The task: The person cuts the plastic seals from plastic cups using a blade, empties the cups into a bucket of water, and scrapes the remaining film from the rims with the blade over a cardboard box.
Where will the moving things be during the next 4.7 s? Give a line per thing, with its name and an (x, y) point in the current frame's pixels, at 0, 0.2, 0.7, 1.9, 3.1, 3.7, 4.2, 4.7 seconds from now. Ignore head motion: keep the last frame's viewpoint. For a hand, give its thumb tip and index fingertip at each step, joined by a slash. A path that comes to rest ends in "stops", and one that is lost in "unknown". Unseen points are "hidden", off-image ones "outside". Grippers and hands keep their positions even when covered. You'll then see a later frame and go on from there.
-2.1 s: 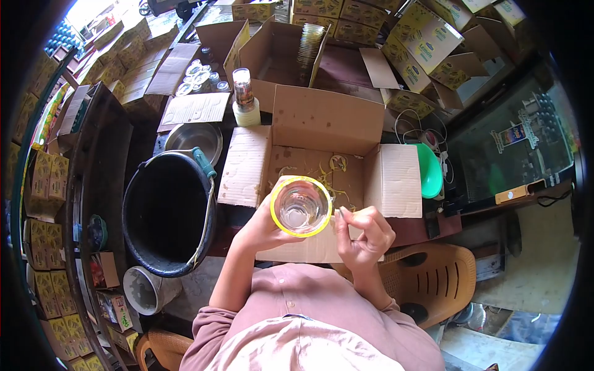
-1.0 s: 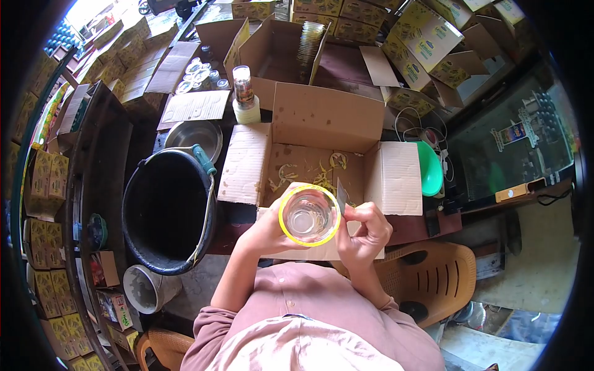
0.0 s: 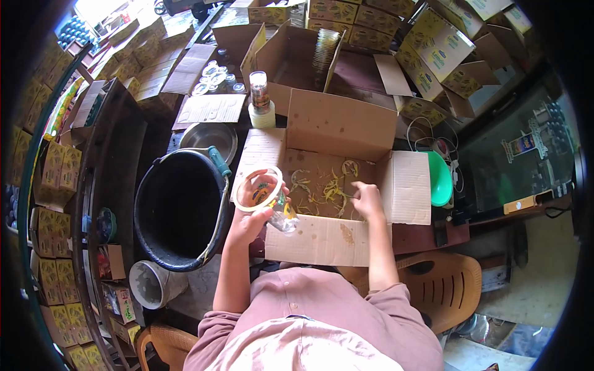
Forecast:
clear printed plastic cup with yellow rim: (269, 200) (266, 205) (199, 173) (249, 69) (259, 87) stops
clear printed plastic cup with yellow rim: hidden hidden hidden hidden hidden (232, 74) (152, 73) (160, 202)
flat metal blade: (347, 186) (350, 188) (347, 198) (350, 201) (332, 190) (329, 187) (340, 174) (318, 164)
yellow lemon-print plastic seal: hidden hidden hidden hidden hidden hidden (156, 49) (142, 185)
left hand: (269, 211)/(266, 172) (247, 200)/(262, 167) (175, 180)/(192, 156) (253, 84)/(254, 74) (235, 72)/(229, 67) (227, 60)/(220, 63) (136, 96)/(156, 87) (179, 226)/(170, 187)
right hand: (348, 199)/(349, 183) (350, 198)/(352, 183) (348, 204)/(351, 191) (351, 207)/(355, 195) (334, 196)/(339, 183) (329, 198)/(336, 186) (336, 181)/(343, 170) (317, 181)/(322, 163)

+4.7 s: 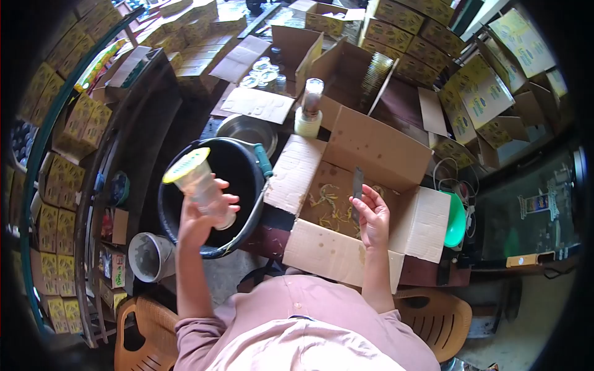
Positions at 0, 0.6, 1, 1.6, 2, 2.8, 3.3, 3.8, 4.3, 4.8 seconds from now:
clear printed plastic cup with yellow rim: (201, 187) (219, 203) (196, 203) (201, 203) (201, 203) (199, 204) (205, 214) (206, 213) (209, 213) (205, 208)
flat metal blade: (358, 186) (282, 192) (199, 196) (190, 198) (190, 199) (206, 210) (192, 212) (196, 211) (202, 211) (218, 196)
yellow lemon-print plastic seal: (187, 165) (219, 198) (196, 199) (201, 199) (201, 201) (198, 201) (205, 211) (206, 211) (208, 212) (205, 205)
left hand: (217, 216)/(214, 174) (232, 214)/(221, 195) (214, 213)/(202, 194) (216, 208)/(196, 189) (217, 209)/(195, 190) (217, 210)/(194, 191) (223, 219)/(207, 196) (227, 222)/(205, 194) (227, 222)/(209, 196) (222, 213)/(206, 194)
right hand: (355, 202)/(362, 186) (294, 205)/(291, 189) (219, 205)/(204, 192) (211, 207)/(194, 200) (210, 207)/(195, 201) (235, 216)/(217, 211) (217, 210)/(199, 212) (214, 208)/(197, 212) (224, 208)/(207, 211) (245, 192)/(229, 192)

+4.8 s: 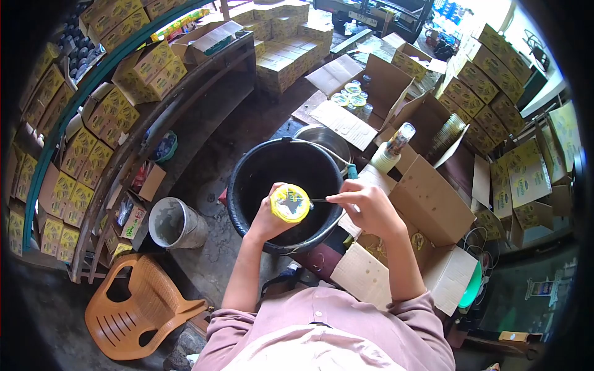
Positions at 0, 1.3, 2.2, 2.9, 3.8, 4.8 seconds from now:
clear printed plastic cup with yellow rim: (290, 205) (297, 199) (282, 218) (284, 230) (287, 183) (383, 247)
flat metal blade: (319, 200) (412, 246) (414, 252) (418, 257) (416, 261) (405, 245)
yellow lemon-print plastic seal: (291, 202) (303, 200) hidden hidden (302, 173) (385, 246)
left hand: (304, 216)/(296, 192) (294, 223)/(284, 191) (274, 240)/(267, 225) (281, 238)/(268, 226) (302, 189)/(290, 173) (386, 265)/(383, 226)
right hand: (346, 205)/(332, 201) (407, 257)/(417, 247) (409, 262)/(418, 253) (412, 267)/(420, 258) (410, 268)/(416, 261) (416, 256)/(419, 249)

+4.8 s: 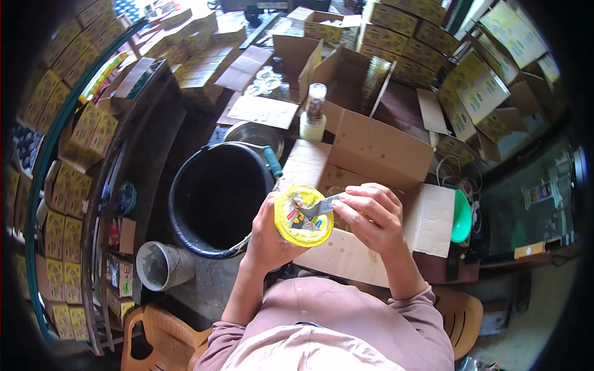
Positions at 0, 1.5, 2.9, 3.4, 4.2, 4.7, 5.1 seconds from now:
clear printed plastic cup with yellow rim: (303, 217) (364, 216) (364, 235) (384, 214) (371, 211) (377, 218) (376, 231)
flat metal blade: (321, 207) (387, 214) (389, 215) (395, 209) (390, 206) (396, 207) (396, 206)
yellow lemon-print plastic seal: (304, 214) (366, 214) (374, 225) (383, 212) (371, 210) (379, 216) (382, 226)
left hand: (318, 234)/(290, 196) (365, 244)/(364, 196) (350, 243)/(379, 238) (366, 233)/(370, 192) (375, 232)/(370, 193) (376, 241)/(383, 201) (372, 251)/(387, 233)
right hand: (342, 213)/(338, 205) (400, 220)/(408, 202) (388, 226)/(394, 211) (402, 216)/(403, 209) (395, 214)/(403, 196) (398, 215)/(409, 198) (395, 218)/(407, 201)

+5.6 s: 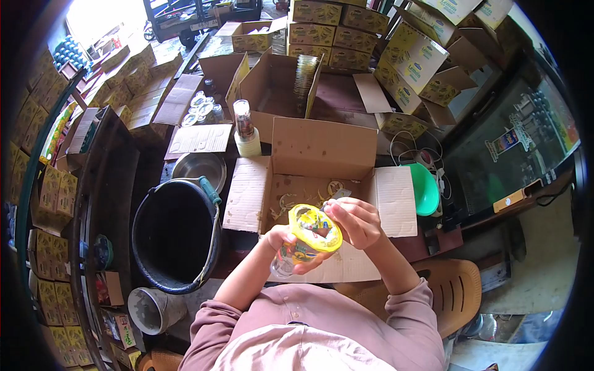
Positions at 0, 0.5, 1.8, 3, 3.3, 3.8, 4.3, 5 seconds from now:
clear printed plastic cup with yellow rim: (306, 238) (304, 232) (297, 215) (266, 221) (273, 222) (277, 220) (268, 202) (271, 206)
flat metal blade: (324, 208) (319, 203) (331, 187) (290, 232) (285, 229) (287, 219) (319, 198) (305, 200)
yellow lemon-print plastic seal: (316, 227) (312, 223) (289, 188) stops
left hand: (283, 238)/(330, 243) (296, 211)/(325, 239) (294, 242)/(305, 211) (289, 226)/(247, 200) (289, 232)/(249, 204) (293, 226)/(258, 201) (286, 222)/(252, 183) (293, 224)/(254, 193)
right hand: (327, 221)/(331, 203) (321, 214)/(327, 201) (337, 202)/(332, 187) (314, 232)/(306, 230) (307, 237)/(301, 228) (308, 216)/(305, 211) (316, 210)/(321, 200) (303, 217)/(306, 204)

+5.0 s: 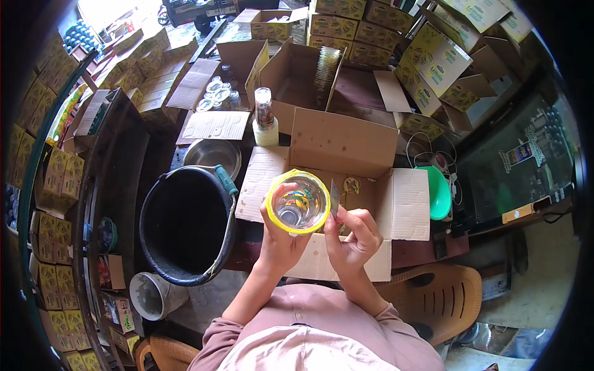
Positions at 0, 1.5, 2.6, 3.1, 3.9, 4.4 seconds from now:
clear printed plastic cup with yellow rim: (297, 203) (304, 220) (305, 222) (302, 216) (308, 223) (309, 216)
flat metal blade: (334, 199) (333, 202) (333, 198) (339, 216) (341, 207) (347, 208)
left hand: (317, 223)/(281, 188) (314, 245)/(303, 200) (320, 246)/(310, 205) (320, 244)/(303, 197) (323, 248)/(312, 204) (324, 241)/(316, 200)
right hand: (330, 216)/(336, 204) (336, 218)/(339, 206) (338, 218)/(340, 204) (337, 229)/(342, 220) (339, 224)/(344, 214) (345, 225)/(350, 216)

